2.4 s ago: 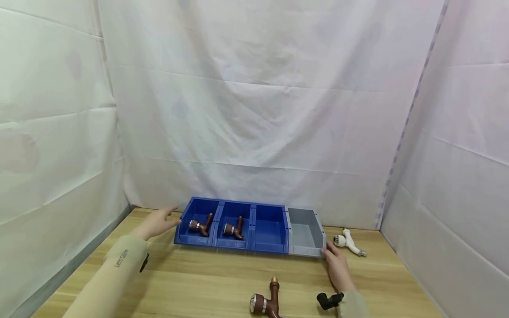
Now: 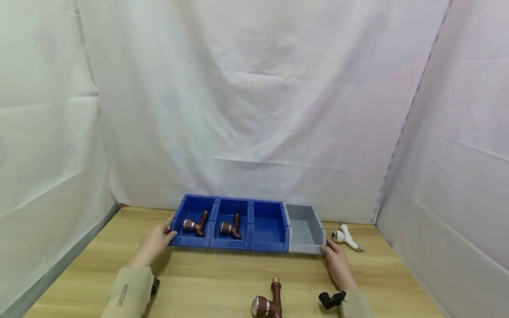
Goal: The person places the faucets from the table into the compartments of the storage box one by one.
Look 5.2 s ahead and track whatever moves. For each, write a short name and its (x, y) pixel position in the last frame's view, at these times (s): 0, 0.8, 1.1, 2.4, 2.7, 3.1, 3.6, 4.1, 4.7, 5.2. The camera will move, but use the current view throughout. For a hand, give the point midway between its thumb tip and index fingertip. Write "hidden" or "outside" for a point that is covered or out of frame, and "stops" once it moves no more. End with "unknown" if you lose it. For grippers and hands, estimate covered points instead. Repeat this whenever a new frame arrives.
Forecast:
right hand: (326, 243) (325, 242) (326, 241) (287, 253) (278, 282) (272, 307) (269, 313) (270, 317) outside outside

